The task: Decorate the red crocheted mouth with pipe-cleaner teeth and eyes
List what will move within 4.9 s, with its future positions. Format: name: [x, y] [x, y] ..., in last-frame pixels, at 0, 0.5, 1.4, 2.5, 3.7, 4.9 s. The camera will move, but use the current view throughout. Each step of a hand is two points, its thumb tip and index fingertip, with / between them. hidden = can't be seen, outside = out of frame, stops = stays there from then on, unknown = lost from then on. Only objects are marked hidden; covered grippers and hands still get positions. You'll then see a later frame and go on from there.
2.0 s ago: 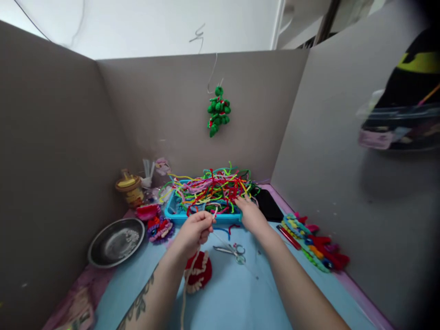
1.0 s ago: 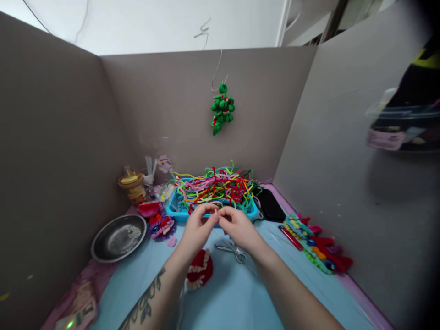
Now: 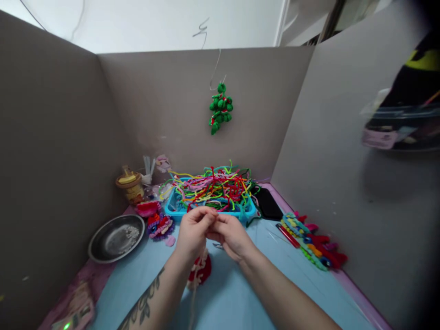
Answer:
cream pipe cleaner: [197, 273] [217, 260] [222, 270] [207, 263] [143, 235] [155, 238]
left hand: [215, 214]/[212, 217] [211, 213]/[208, 214] [216, 217]/[211, 219] [199, 207]/[199, 206] [145, 197]/[146, 195] [170, 199]/[170, 202]
right hand: [206, 223]/[205, 223] [213, 221]/[213, 224] [214, 224]/[214, 230] [219, 211]/[219, 205] [212, 202]/[214, 204] unknown

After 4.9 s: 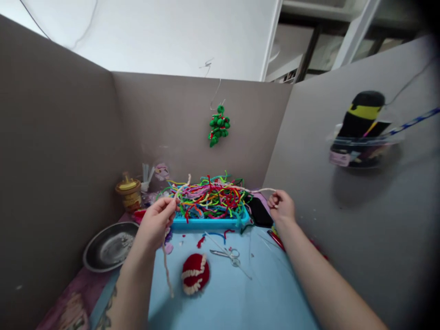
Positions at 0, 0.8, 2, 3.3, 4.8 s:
cream pipe cleaner: [165, 238] [214, 218] [204, 215] [223, 226] [222, 225]
thin translucent rod: [216, 244] [216, 244] [216, 232] [216, 215] [215, 219]
left hand: [179, 202]/[178, 206] [204, 221]/[207, 225] [205, 216]/[206, 220] [222, 230]/[223, 236] [226, 231]/[223, 241]

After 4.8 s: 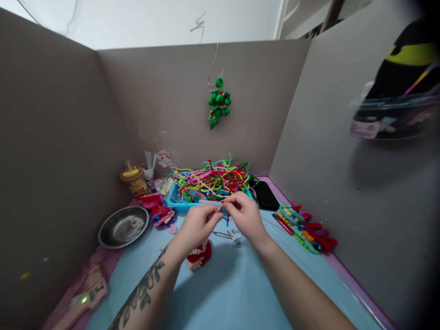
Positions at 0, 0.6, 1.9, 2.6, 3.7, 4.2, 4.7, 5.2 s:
cream pipe cleaner: [219, 209] [214, 213] [218, 207] [166, 221] [219, 219] [219, 206] [218, 210] [213, 216]
thin translucent rod: [211, 203] [212, 210] [214, 201] [214, 209] [212, 219] [213, 204] [214, 207] [210, 217]
left hand: [222, 214]/[220, 224] [214, 213]/[212, 217] [217, 215]/[220, 218] [213, 214]/[210, 221] [214, 220]/[217, 224] [215, 216]/[218, 219] [214, 217]/[214, 223] [206, 212]/[205, 217]
right hand: [226, 203]/[224, 206] [219, 210]/[217, 214] [223, 204]/[224, 208] [222, 209]/[220, 215] [223, 217]/[226, 220] [222, 204]/[225, 210] [227, 205]/[224, 209] [219, 214]/[217, 217]

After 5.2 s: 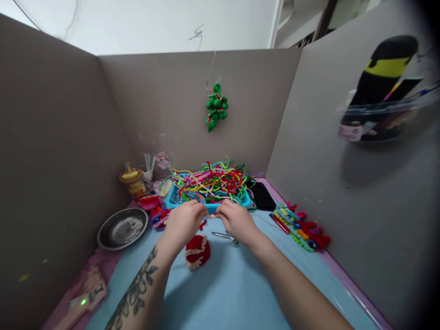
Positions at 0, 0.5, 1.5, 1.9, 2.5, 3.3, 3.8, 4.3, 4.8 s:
cream pipe cleaner: [212, 216] [212, 222] [214, 204] [215, 202] [211, 210] [214, 213] [217, 203] [214, 210] [217, 222]
thin translucent rod: [209, 216] [208, 223] [210, 202] [211, 200] [207, 205] [208, 209] [210, 199] [212, 209] [214, 222]
left hand: [205, 212]/[204, 217] [207, 212]/[209, 217] [212, 208]/[211, 219] [214, 204]/[214, 207] [209, 208]/[211, 212] [212, 211]/[214, 216] [213, 209]/[215, 212] [210, 216]/[206, 220] [211, 219]/[210, 223]
right hand: [218, 214]/[216, 217] [218, 218]/[218, 224] [223, 204]/[222, 208] [224, 207]/[219, 206] [216, 211]/[217, 219] [215, 218]/[218, 221] [223, 206]/[224, 213] [222, 210]/[224, 217] [224, 222]/[223, 227]

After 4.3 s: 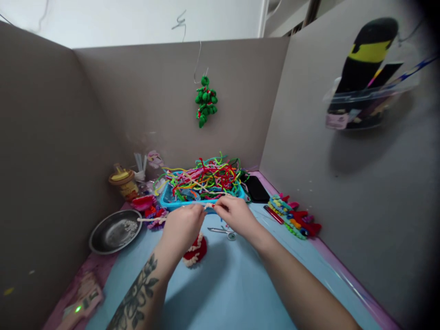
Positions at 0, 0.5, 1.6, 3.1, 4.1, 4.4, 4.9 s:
cream pipe cleaner: [208, 207] [210, 218] [210, 199] [210, 210] [211, 221] [214, 216] [210, 199]
thin translucent rod: [206, 206] [208, 218] [204, 197] [208, 210] [207, 222] [209, 216] [206, 197]
left hand: [203, 213]/[200, 217] [205, 216]/[204, 220] [204, 207]/[211, 203] [201, 210]/[203, 213] [206, 215]/[207, 221] [206, 214]/[209, 220] [205, 204]/[209, 204]
right hand: [216, 206]/[218, 214] [218, 218]/[217, 223] [215, 201]/[216, 206] [216, 210]/[218, 214] [221, 217]/[218, 223] [221, 213]/[221, 219] [216, 201]/[220, 207]

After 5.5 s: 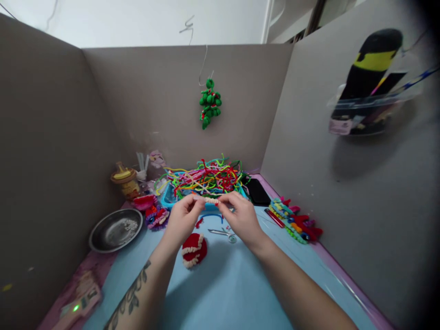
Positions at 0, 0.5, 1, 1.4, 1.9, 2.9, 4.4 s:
thin translucent rod: [208, 200] [209, 200] [218, 206] [212, 205] [212, 204] [214, 201] [214, 200]
right hand: [220, 203]/[218, 205] [223, 204]/[221, 210] [217, 210]/[217, 203] [214, 208]/[213, 213] [216, 210]/[216, 210] [218, 204]/[219, 208] [219, 203]/[220, 210]

